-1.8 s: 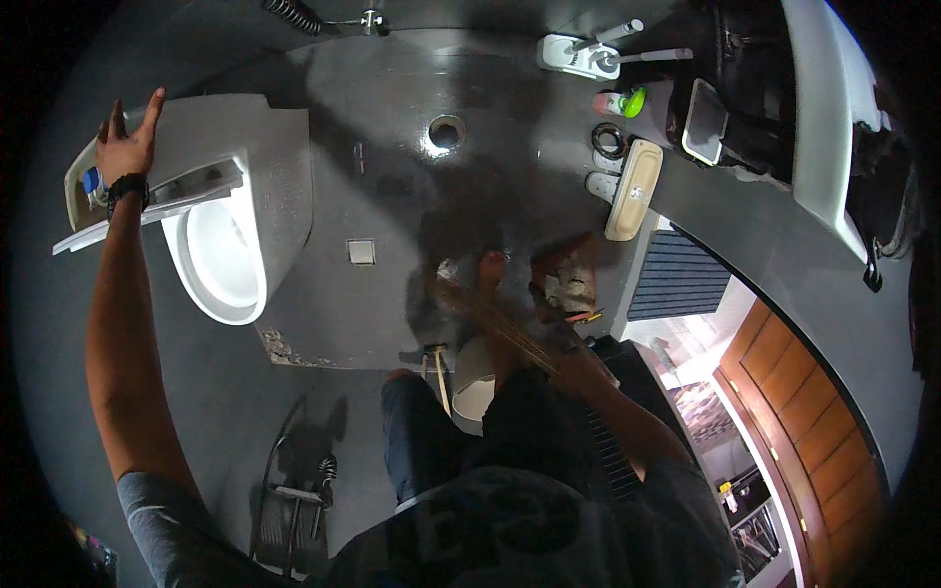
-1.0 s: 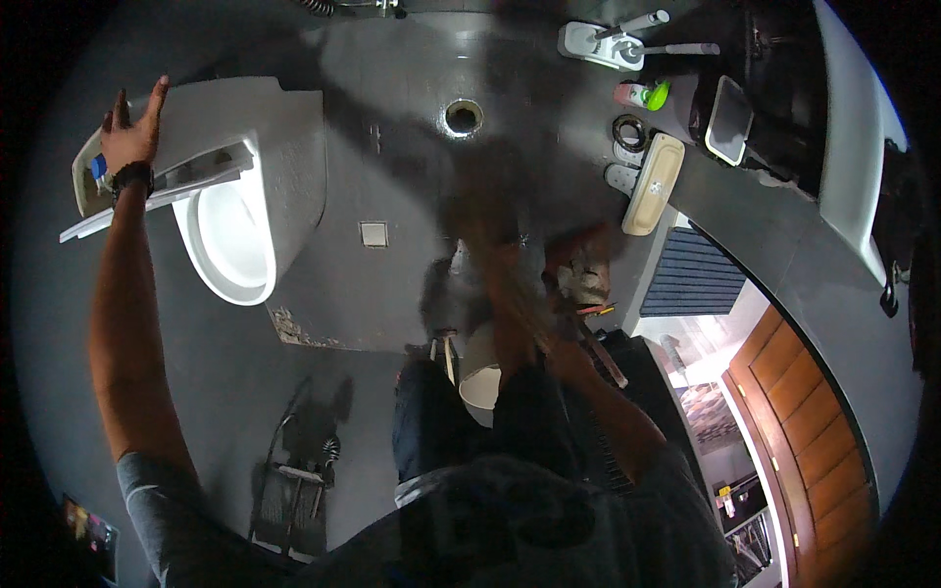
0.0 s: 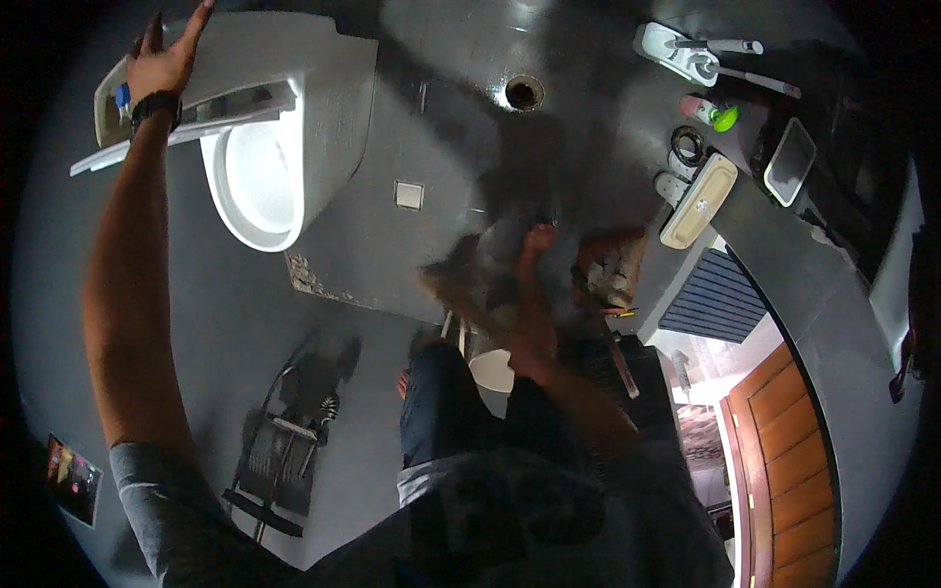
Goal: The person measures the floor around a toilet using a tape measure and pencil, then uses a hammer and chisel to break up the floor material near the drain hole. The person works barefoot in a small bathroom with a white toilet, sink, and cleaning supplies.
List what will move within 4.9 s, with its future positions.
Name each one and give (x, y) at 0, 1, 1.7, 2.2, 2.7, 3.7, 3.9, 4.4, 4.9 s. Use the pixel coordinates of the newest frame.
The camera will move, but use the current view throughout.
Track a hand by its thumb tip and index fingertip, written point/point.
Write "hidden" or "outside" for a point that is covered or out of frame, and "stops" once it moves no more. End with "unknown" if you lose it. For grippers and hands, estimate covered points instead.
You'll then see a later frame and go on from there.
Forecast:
brown stick broom: (482, 319) (463, 264) (725, 215) (713, 205) (737, 217) stops
green tape measure: hidden hidden hidden (896, 217) (896, 217) hidden (816, 183) (399, 165) (378, 177)
yellow pencil: hidden hidden hidden (891, 208) (891, 208) hidden (886, 214) (409, 120) (406, 22)
left hand: (202, 15)/outside (207, 20)/(156, 21) (183, 32)/(160, 21) (192, 32)/(151, 34) (207, 29)/(164, 29) (271, 59)/(218, 40) (413, 173)/(396, 123) (402, 143)/(404, 131) (382, 166)/(380, 180)
right hand: (509, 341)/(512, 319) (533, 312)/(527, 284) (783, 280)/(787, 271) (774, 265)/(783, 254) (753, 337)/(745, 328) unknown

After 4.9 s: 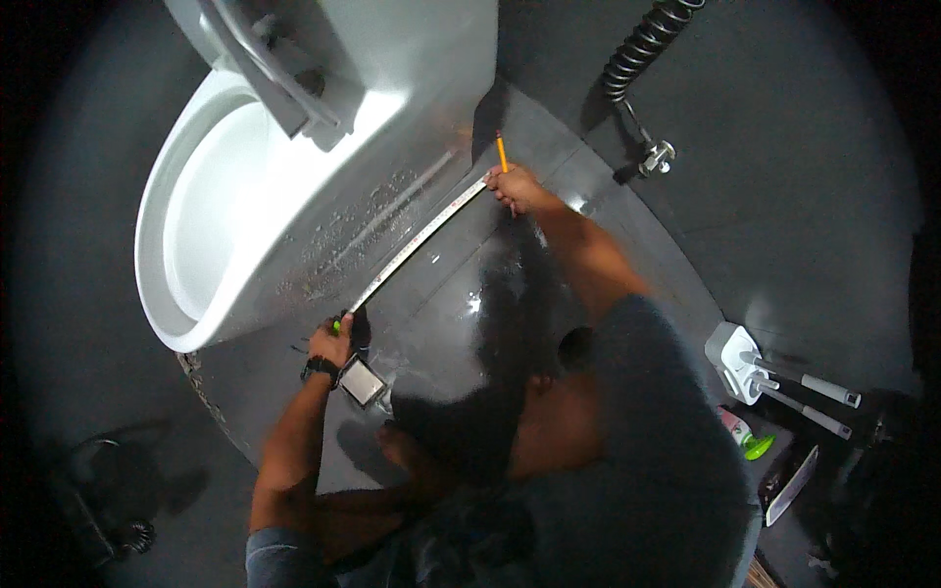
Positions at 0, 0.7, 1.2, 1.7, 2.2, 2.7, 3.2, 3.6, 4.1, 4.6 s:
yellow pencil: (504, 166) (486, 165) (493, 171) (495, 171) (484, 172) (485, 167) (500, 168) (524, 168) (513, 180) (496, 199)
left hand: (353, 315)/(337, 325) (341, 308)/(336, 317) (341, 302)/(337, 312) (342, 301)/(338, 306) (338, 305)/(332, 313) (342, 300)/(338, 311) stops
right hand: (483, 178)/(487, 178) (472, 168)/(473, 169) (474, 170)/(476, 173) (476, 180)/(480, 170) (469, 180)/(472, 169) (471, 176)/(471, 172) (479, 173)/(481, 173) (506, 169)/(506, 177) (497, 183)/(497, 190) (474, 204)/(478, 224)

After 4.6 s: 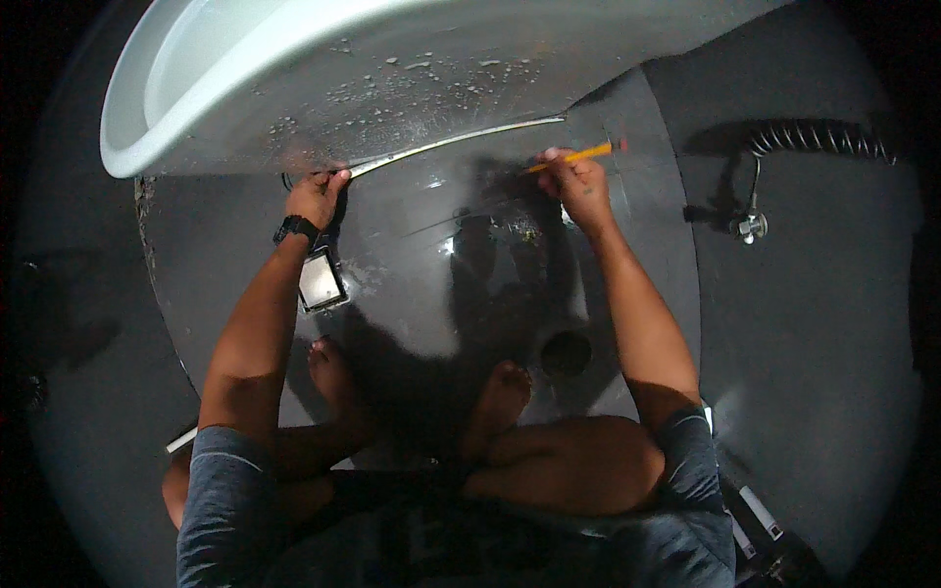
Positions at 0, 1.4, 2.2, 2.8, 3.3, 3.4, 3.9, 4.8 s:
green tape measure: (326, 184) (325, 184) (327, 185) (329, 184) (329, 184) (328, 183) (339, 213) (227, 395)
yellow pencil: (573, 157) (591, 127) (499, 182) (483, 179) (483, 181) (484, 179) (491, 180) (482, 181)
left hand: (345, 174)/(332, 181) (345, 173)/(332, 181) (348, 173)/(334, 182) (350, 172)/(334, 180) (351, 171)/(335, 179) (351, 172)/(335, 180) (360, 204)/(344, 211) (249, 395)/(235, 403)
right hand: (553, 148)/(539, 170) (565, 115)/(563, 112) (469, 178)/(467, 173) (455, 164)/(437, 153) (452, 163)/(438, 152) (453, 162)/(438, 150) (460, 169)/(448, 160) (456, 168)/(446, 161)

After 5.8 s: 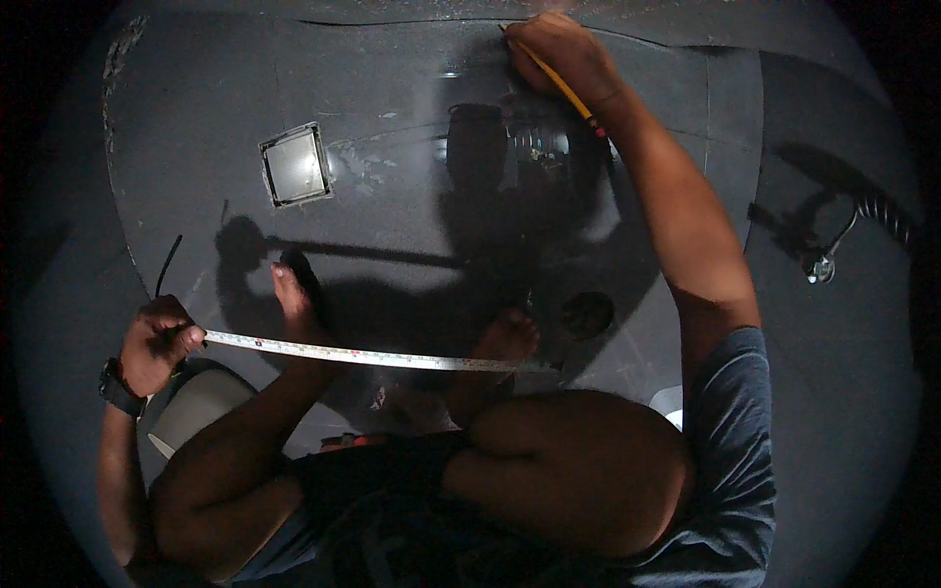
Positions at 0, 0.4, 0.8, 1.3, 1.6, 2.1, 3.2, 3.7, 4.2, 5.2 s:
right hand: (519, 49)/(507, 33) (514, 55)/(524, 50) (515, 50)/(520, 46) (519, 52)/(520, 47) (521, 49)/(520, 46) (520, 52)/(520, 49) (517, 48)/(523, 44) (519, 46)/(516, 38) (522, 48)/(522, 42) (527, 47)/(528, 45)

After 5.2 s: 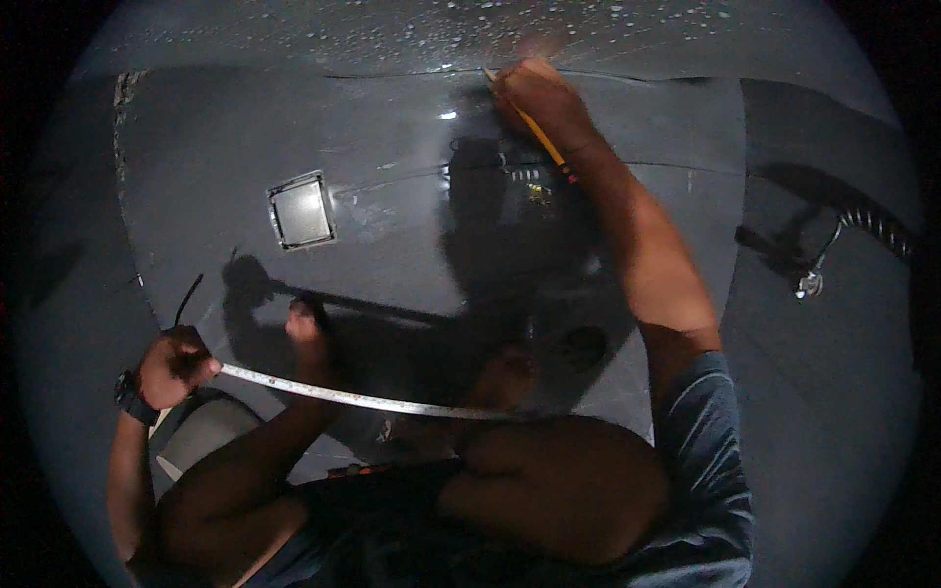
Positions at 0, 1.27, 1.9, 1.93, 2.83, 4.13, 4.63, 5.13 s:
green tape measure: (188, 362) (258, 437) (457, 523) (457, 525) (481, 504) (166, 503) (50, 406) (61, 395)
yellow pencil: (535, 128) (714, 400) (548, 581) (546, 586) (525, 528) (755, 497) (882, 259) (881, 257)
left hand: (218, 370)/(201, 369) (318, 449)/(308, 377) (494, 524)/(496, 515) (495, 525)/(496, 518) (520, 502)/(501, 497) (191, 519)/(174, 459) (56, 369)/(56, 333) (62, 370)/(48, 319)
right hand: (503, 102)/(504, 101) (693, 402)/(660, 399) (537, 578)/(520, 578) (535, 584)/(516, 585) (505, 534)/(496, 530) (713, 503)/(711, 480) (879, 218)/(870, 194) (876, 216)/(853, 179)

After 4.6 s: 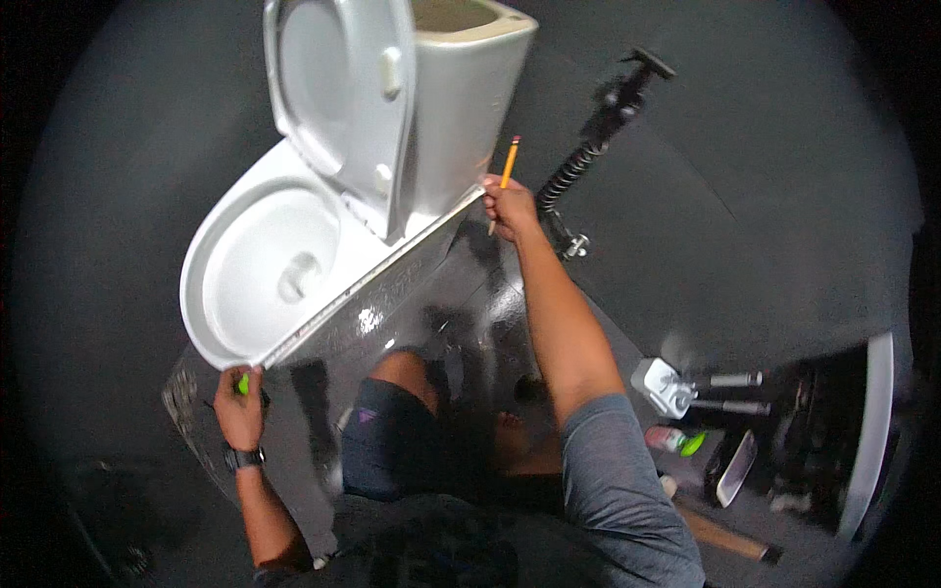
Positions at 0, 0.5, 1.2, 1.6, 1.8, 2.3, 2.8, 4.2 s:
green tape measure: (244, 385) (256, 381) (265, 386) (259, 383) stops
left hand: (255, 369)/(244, 370) (264, 365)/(247, 355) (270, 372)/(254, 358) (266, 370)/(252, 359) (264, 371)/(250, 360) (268, 373)/(253, 359) (273, 376)/(257, 363) (270, 364)/(255, 351)

